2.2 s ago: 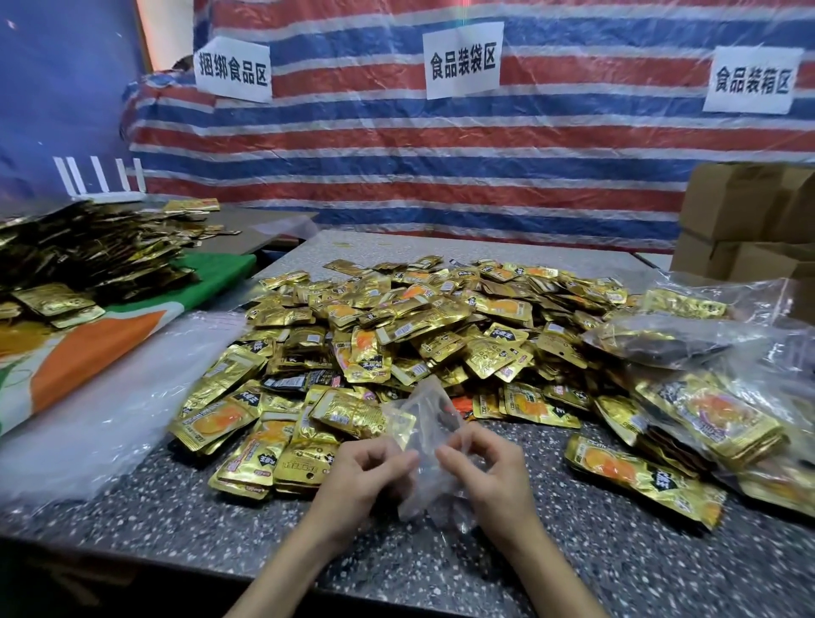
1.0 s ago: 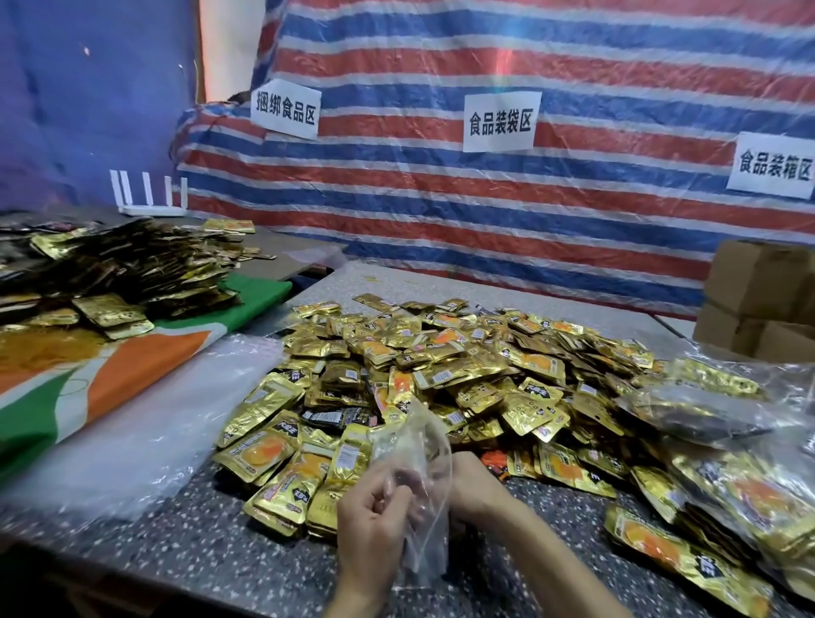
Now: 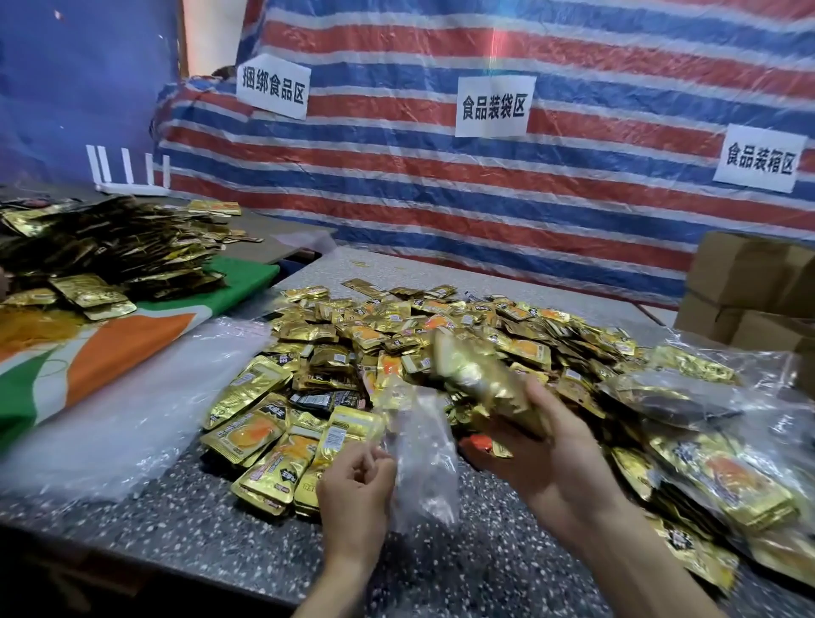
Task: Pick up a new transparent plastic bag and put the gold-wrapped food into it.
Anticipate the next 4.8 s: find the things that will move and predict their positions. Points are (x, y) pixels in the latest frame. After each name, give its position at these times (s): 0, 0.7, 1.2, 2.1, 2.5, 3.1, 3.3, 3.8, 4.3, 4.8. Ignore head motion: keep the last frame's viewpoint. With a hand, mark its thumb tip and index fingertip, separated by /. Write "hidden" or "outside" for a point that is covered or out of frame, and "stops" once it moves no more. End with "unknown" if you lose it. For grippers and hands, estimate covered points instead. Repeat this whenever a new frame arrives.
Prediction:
transparent zip plastic bag: (420, 459) (434, 486) (437, 520) (441, 455) (474, 449) (486, 494) (488, 494) (503, 513) (508, 535) (482, 506)
bundle of gold food packets: (488, 380) (453, 439) (446, 463) (459, 429) (477, 424) (473, 452) (477, 452) (492, 463) (488, 469) (484, 476)
bundle of gold food packets: (336, 452) (336, 452) (336, 452) (336, 452) (354, 428) (363, 438) (373, 453) (397, 442) (449, 445) (511, 391)
left hand: (381, 464)/(376, 490) (401, 468)/(394, 460) (380, 436)/(396, 467) (416, 412)/(432, 445) (406, 434)/(387, 442) (371, 447)/(350, 455) (360, 431)/(355, 452) (383, 397)/(373, 433) (451, 405)/(439, 426) (457, 390)/(431, 425)
right hand: (514, 381)/(478, 389) (478, 404)/(467, 413) (461, 423)/(458, 434) (477, 377)/(468, 394) (516, 386)/(495, 358) (502, 425)/(475, 390) (500, 421)/(478, 392) (511, 431)/(481, 378) (463, 514)/(464, 397) (488, 418)/(506, 441)

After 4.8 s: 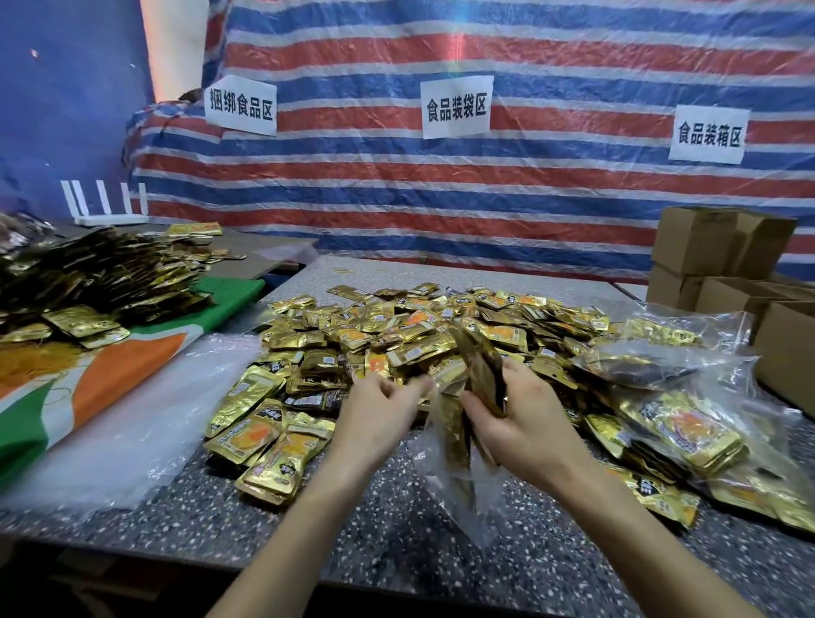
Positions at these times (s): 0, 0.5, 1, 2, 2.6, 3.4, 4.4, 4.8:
transparent zip plastic bag: (458, 469) (451, 464) (467, 441) (467, 439) (470, 435) (470, 445) (471, 454) (473, 452)
bundle of gold food packets: (452, 440) (451, 464) (469, 499) (456, 497) (464, 501) (465, 509) stops
bundle of gold food packets: (480, 370) (499, 373) (460, 441) (477, 448) (480, 447) (481, 450) stops
left hand: (429, 372)/(411, 406) (425, 400)/(428, 406) (457, 337)/(442, 351) (420, 354)/(431, 357) (418, 351)/(418, 349) (423, 363)/(424, 362) stops
right hand: (457, 393)/(473, 410) (450, 411)/(479, 403) (475, 326)/(472, 363) (507, 385)/(501, 351) (511, 369)/(516, 362) (449, 366)/(458, 357) (441, 360)/(444, 368) (443, 368)/(450, 369)

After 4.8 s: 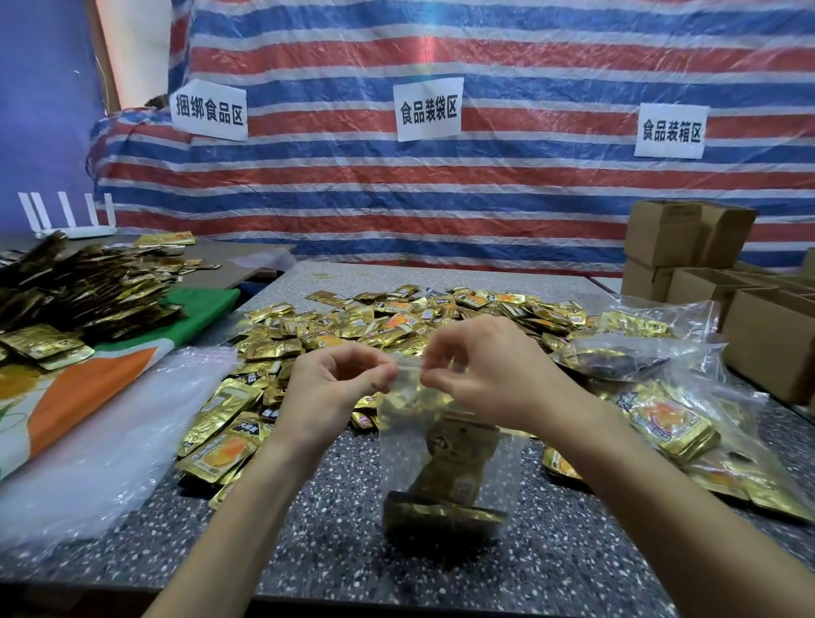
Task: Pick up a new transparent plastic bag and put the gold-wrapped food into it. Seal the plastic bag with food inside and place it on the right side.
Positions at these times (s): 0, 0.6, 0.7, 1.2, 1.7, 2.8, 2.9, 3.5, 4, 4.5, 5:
transparent zip plastic bag: (450, 456) (452, 459) (453, 459) (453, 454) (455, 445) (357, 425) (342, 437) (468, 436) (546, 391) (646, 350) (646, 350)
bundle of gold food packets: (444, 517) (445, 520) (446, 521) (445, 513) (443, 511) (365, 496) (330, 498) (428, 514) (533, 465) hidden hidden
bundle of gold food packets: (455, 459) (455, 463) (455, 464) (458, 456) (457, 454) (356, 428) (313, 427) (467, 446) (548, 397) hidden hidden
left hand: (398, 370)/(396, 371) (398, 377)/(399, 374) (397, 381)/(397, 378) (403, 365)/(400, 364) (390, 359)/(387, 356) (256, 355)/(259, 349) (279, 359)/(281, 357) (414, 329)/(419, 326) (435, 354)/(432, 339) (427, 399)/(440, 399) (285, 379)/(287, 370)
right hand: (416, 373)/(424, 373) (393, 374)/(407, 378) (391, 373)/(406, 378) (420, 359)/(422, 366) (473, 365)/(478, 371) (637, 382)/(642, 381) (605, 406)/(614, 402) (454, 480)/(455, 425) (558, 411)/(557, 400) (528, 351)/(522, 352) (436, 412)/(432, 406)

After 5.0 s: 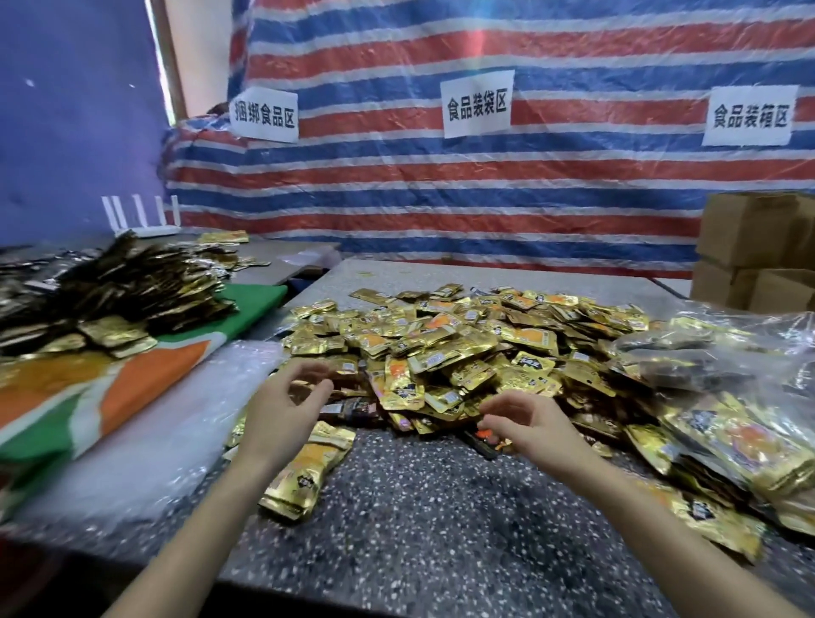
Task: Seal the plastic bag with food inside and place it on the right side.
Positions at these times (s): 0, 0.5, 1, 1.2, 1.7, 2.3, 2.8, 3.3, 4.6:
transparent zip plastic bag: hidden (170, 416) (181, 412) (204, 393) (406, 402) (454, 452) (471, 450) (454, 485) (453, 470)
bundle of gold food packets: (525, 380) (525, 380) (525, 380) (525, 380) (525, 380) (525, 380) (525, 380) (525, 380) (547, 377)
left hand: (326, 379)/(329, 370) (191, 463)/(198, 463) (195, 447)/(190, 466) (224, 399)/(221, 423) (400, 439)/(453, 414) (438, 391)/(460, 436) (467, 419)/(475, 422) (469, 402)/(446, 441) (450, 401)/(442, 426)
right hand: (480, 421)/(475, 415) (463, 453)/(457, 449) (474, 460)/(466, 457) (472, 451)/(464, 450) (461, 386)/(455, 384) (489, 425)/(477, 412) (487, 503)/(486, 448) (498, 421)/(500, 443) (556, 386)/(582, 375)

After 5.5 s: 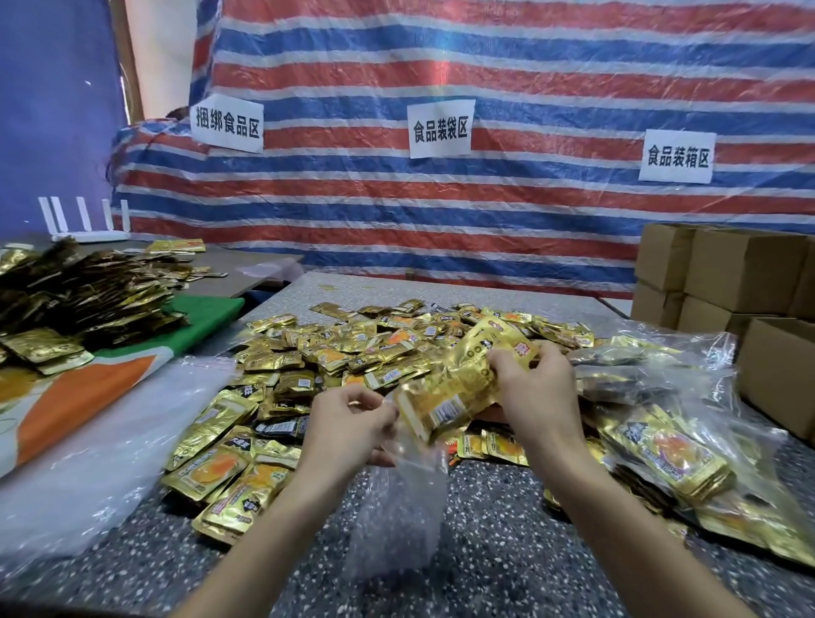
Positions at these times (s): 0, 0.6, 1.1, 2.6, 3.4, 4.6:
transparent zip plastic bag: (401, 503) (386, 500) (417, 490) (455, 463) (448, 473) (455, 432)
bundle of gold food packets: (461, 380) (448, 400) (421, 471) (445, 513) (446, 511) (463, 486)
bundle of gold food packets: (669, 533) (669, 533) hidden (571, 449) (495, 368) (439, 434)
left hand: (391, 408)/(390, 414) (414, 387)/(415, 400) (383, 372)/(389, 384) (439, 401)/(454, 391) (435, 407)/(407, 426) (420, 376)/(401, 397)
right hand: (491, 342)/(500, 352) (441, 390)/(448, 383) (448, 459)/(444, 430) (556, 410)/(558, 416) (487, 353)/(483, 364) (484, 363)/(473, 362)

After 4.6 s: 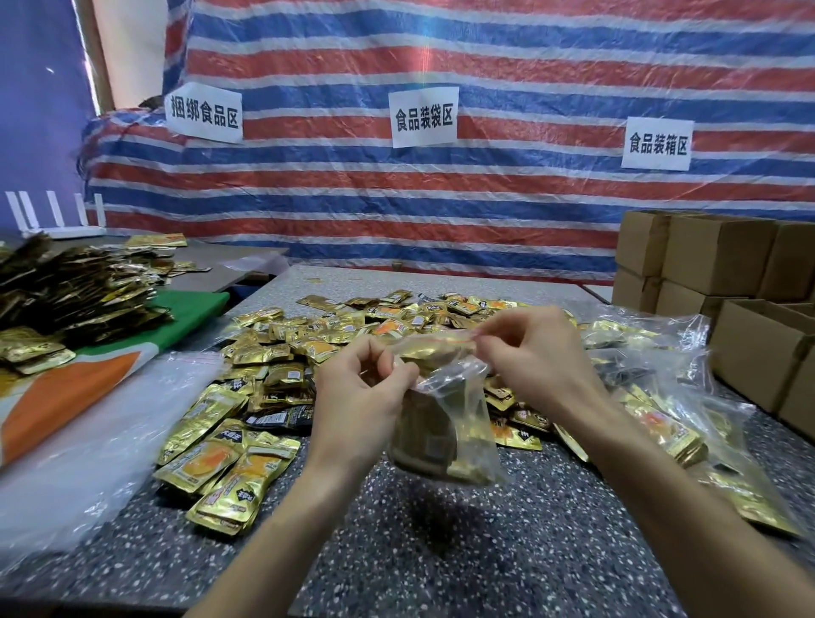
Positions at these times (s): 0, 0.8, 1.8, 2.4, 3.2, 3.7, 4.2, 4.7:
transparent zip plastic bag: (443, 414) (434, 413) (437, 450) (433, 443) (435, 433) (426, 455) (430, 457) (425, 441)
bundle of gold food packets: (452, 465) (433, 470) (443, 502) (430, 487) (425, 475) (428, 508) (425, 503) (409, 502)
bundle of gold food packets: (427, 408) (428, 403) (418, 419) (439, 402) (437, 399) (426, 443) (435, 449) (441, 444)
left hand: (409, 361)/(391, 381) (396, 356)/(389, 368) (413, 469)/(417, 439) (396, 449)/(396, 428) (410, 472)/(411, 440) (396, 406)/(407, 401) (389, 369)/(386, 396) (370, 327)/(362, 372)
right hand: (470, 348)/(460, 347) (459, 406)/(452, 398) (451, 389)/(439, 381) (437, 396)/(444, 398) (440, 395)/(431, 375) (466, 391)/(461, 389) (481, 437)/(437, 412) (482, 381)/(486, 374)

